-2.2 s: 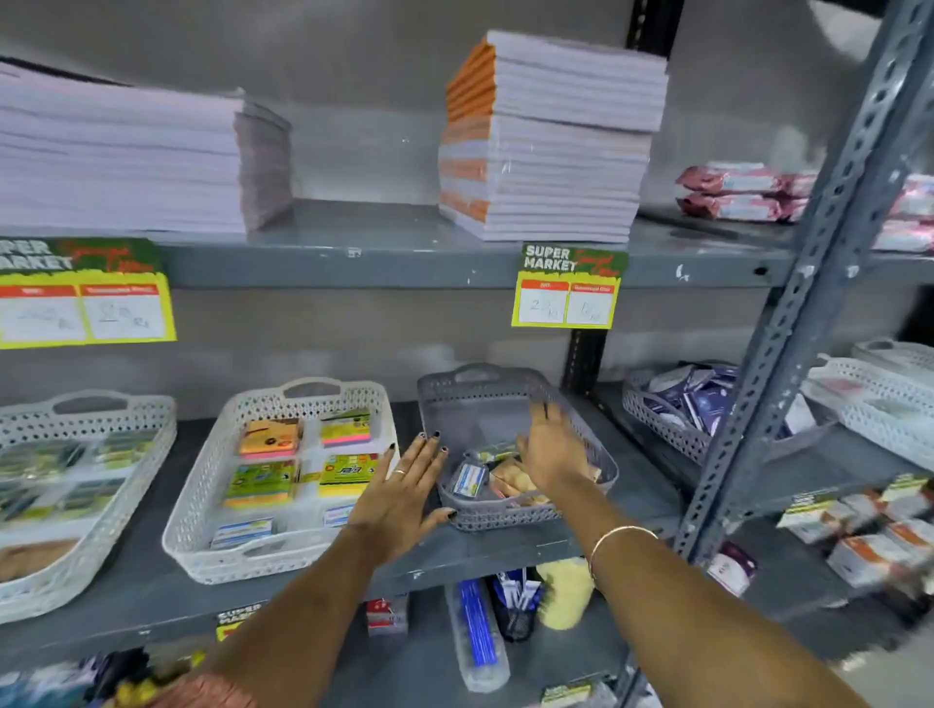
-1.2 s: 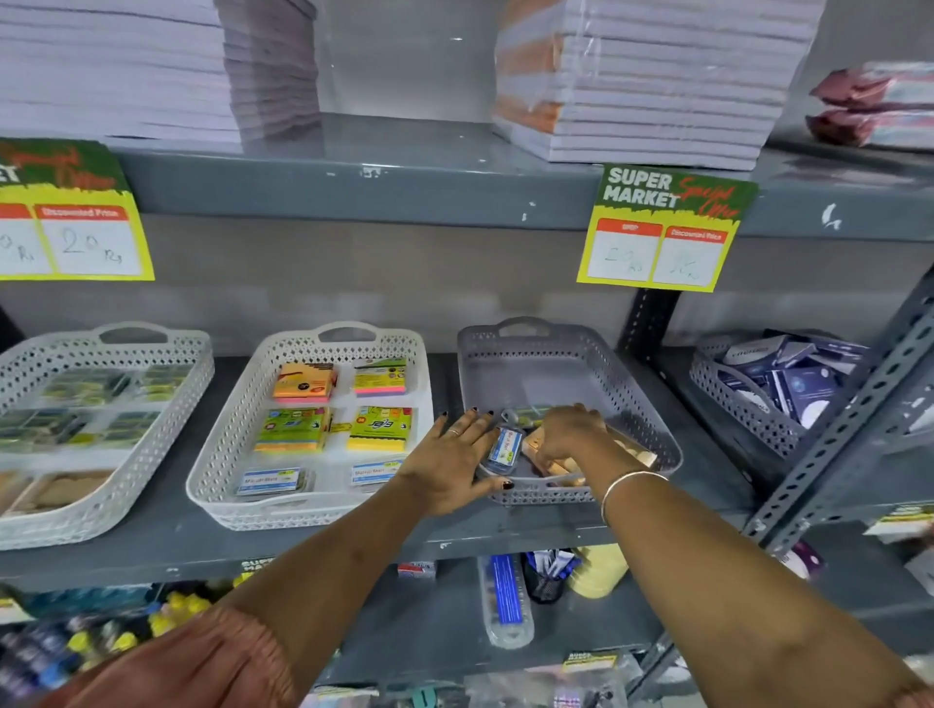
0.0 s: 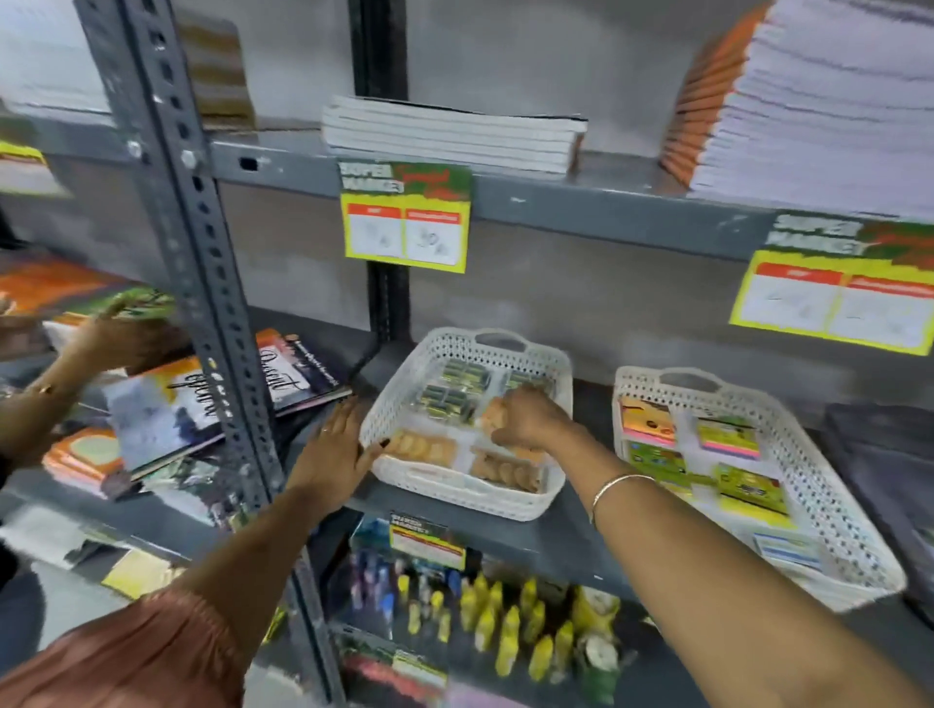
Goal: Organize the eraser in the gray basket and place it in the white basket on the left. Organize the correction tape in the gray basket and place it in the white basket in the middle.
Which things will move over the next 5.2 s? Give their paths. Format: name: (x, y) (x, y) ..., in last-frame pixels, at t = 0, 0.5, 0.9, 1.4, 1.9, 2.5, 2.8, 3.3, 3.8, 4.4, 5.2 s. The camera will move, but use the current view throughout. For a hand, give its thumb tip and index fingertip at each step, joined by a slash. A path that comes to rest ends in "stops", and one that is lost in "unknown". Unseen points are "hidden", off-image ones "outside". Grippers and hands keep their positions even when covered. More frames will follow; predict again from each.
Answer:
light wooden tray pack: (496, 419) (408, 436) (409, 434) (412, 441) stops
clear box with blue-white label: hidden hidden hidden hidden hidden (932, 568) outside (854, 461) (673, 502) (683, 509) (683, 509)
clear pack of green-blue erasers: outside outside outside outside outside outside outside outside outside outside (923, 531)
left hand: (384, 437)/(359, 403) (367, 499)/(360, 436) (365, 498)/(360, 437) (439, 417)/(420, 364) (814, 565)/(791, 476) (917, 643)/(913, 566) (915, 643)/(921, 566) (783, 562)/(751, 463) (643, 598)/(606, 493) (658, 596)/(612, 498) outside
right hand: (491, 435)/(507, 416) (409, 450)/(420, 423) (403, 452)/(411, 414) (516, 389)/(531, 360) (872, 489)/(880, 474) (921, 545)/(933, 549) outside (828, 482)/(852, 454) (671, 525)/(660, 483) (792, 451)/(793, 439) outside

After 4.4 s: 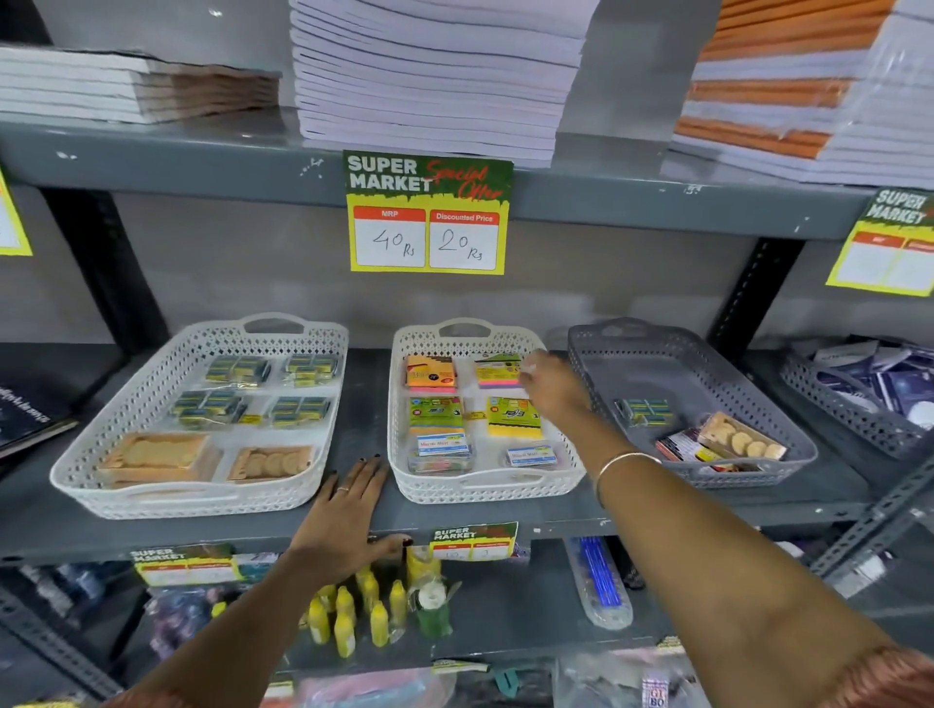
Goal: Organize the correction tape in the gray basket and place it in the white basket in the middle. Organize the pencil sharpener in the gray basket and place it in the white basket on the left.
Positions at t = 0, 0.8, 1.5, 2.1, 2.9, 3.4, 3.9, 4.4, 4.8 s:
clear pack of green-blue erasers: (645, 412) (630, 410) (631, 390) (526, 320) (272, 397) (272, 403) (295, 404) stops
left hand: (416, 534)/(386, 456) (615, 494)/(618, 428) (618, 491)/(612, 429) (463, 438)/(444, 371) (237, 464)/(230, 419) (236, 464)/(231, 424) (406, 446)/(397, 387) (626, 482)/(605, 420) (619, 488)/(608, 428)
right hand: (521, 373)/(526, 362) (648, 425)/(646, 396) (632, 410)/(652, 378) (511, 340)/(533, 316) (271, 421)/(291, 387) (274, 415)/(292, 374) (449, 341)/(458, 320) (649, 416)/(669, 401) (670, 446)/(673, 433)

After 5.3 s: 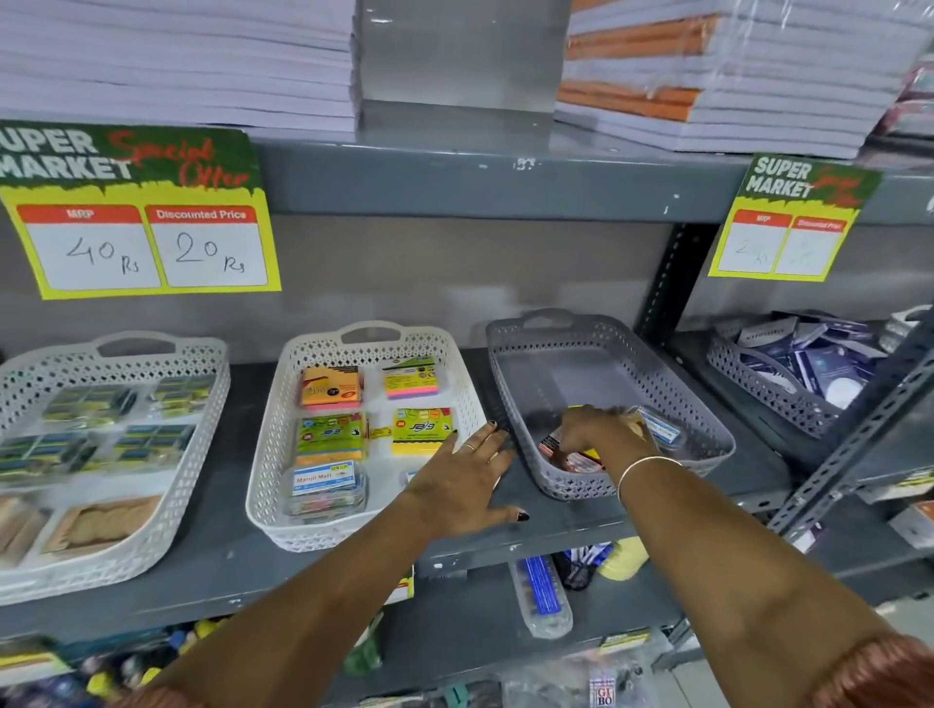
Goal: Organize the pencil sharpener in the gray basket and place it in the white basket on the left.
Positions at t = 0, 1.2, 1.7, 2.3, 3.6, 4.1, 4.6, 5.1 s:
pink sticky notes with black-white label: (566, 451) (401, 433) (414, 431) stops
wooden tray pack with round discs: (633, 428) (633, 428) (633, 428) (609, 444) (537, 386) (204, 383) (76, 508) (98, 507)
left hand: (525, 509)/(513, 441) (320, 519)/(329, 452) (325, 519)/(336, 445) (525, 508)/(520, 438) (475, 501)/(466, 425) (24, 567)/(33, 464) outside outside
right hand: (553, 457)/(566, 427) (405, 458)/(404, 410) (416, 407)/(429, 355) (605, 429)/(619, 412) (535, 384)/(556, 348) (215, 388)/(229, 368) (53, 537)/(108, 496) (128, 463)/(149, 401)

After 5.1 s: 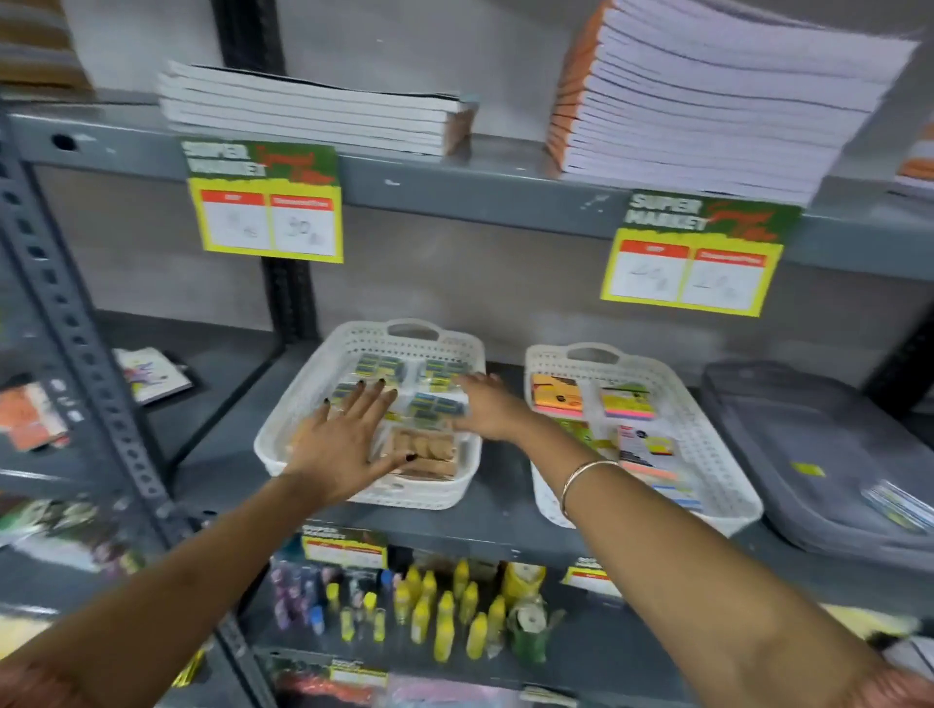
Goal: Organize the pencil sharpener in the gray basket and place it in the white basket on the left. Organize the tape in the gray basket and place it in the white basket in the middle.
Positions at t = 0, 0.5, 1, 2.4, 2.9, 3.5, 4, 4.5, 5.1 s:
clear box with blue-white label: (900, 507) (900, 507) (911, 500) (665, 485) (664, 486) (666, 483) (682, 488) stops
left hand: (413, 451)/(392, 381) (711, 496)/(663, 427) (814, 546)/(754, 471) (576, 549)/(519, 480) (562, 555)/(522, 481) (599, 469)/(582, 426) (602, 478)/(590, 436) (567, 463)/(566, 420) (573, 463)/(574, 404)
right hand: (451, 420)/(458, 376) (722, 434)/(732, 411) (883, 500)/(891, 484) (677, 497)/(651, 467) (669, 505)/(648, 490) (670, 505)/(649, 465) (661, 478)/(646, 441) (637, 471)/(629, 425) (646, 474)/(627, 421)

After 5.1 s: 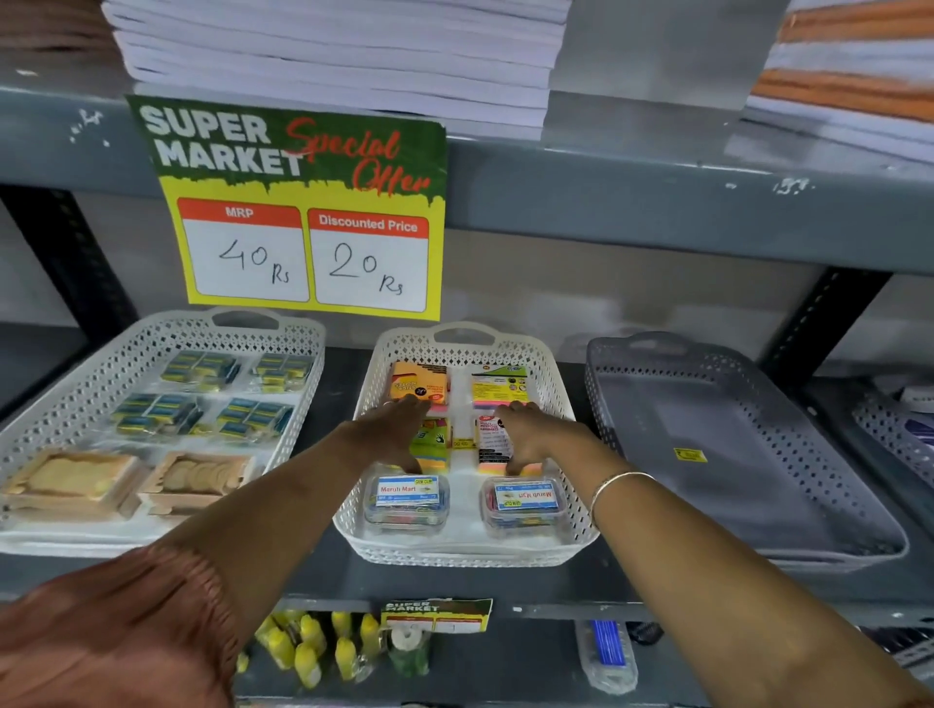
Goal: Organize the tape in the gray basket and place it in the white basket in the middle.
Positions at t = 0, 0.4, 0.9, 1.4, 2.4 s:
light wooden tray pack: (70, 483) (70, 483) (70, 483) (91, 481) (90, 480)
wooden tray pack with round discs: (197, 479) (197, 479) (197, 479) (170, 481) (172, 480)
left hand: (420, 471)/(431, 399) (420, 457)/(420, 388) (331, 423)/(320, 350) (79, 514)/(127, 447) (99, 504)/(141, 424)
right hand: (508, 476)/(497, 413) (507, 471)/(501, 416) (441, 412)/(447, 348) (194, 503)/(200, 458) (178, 499)/(206, 440)

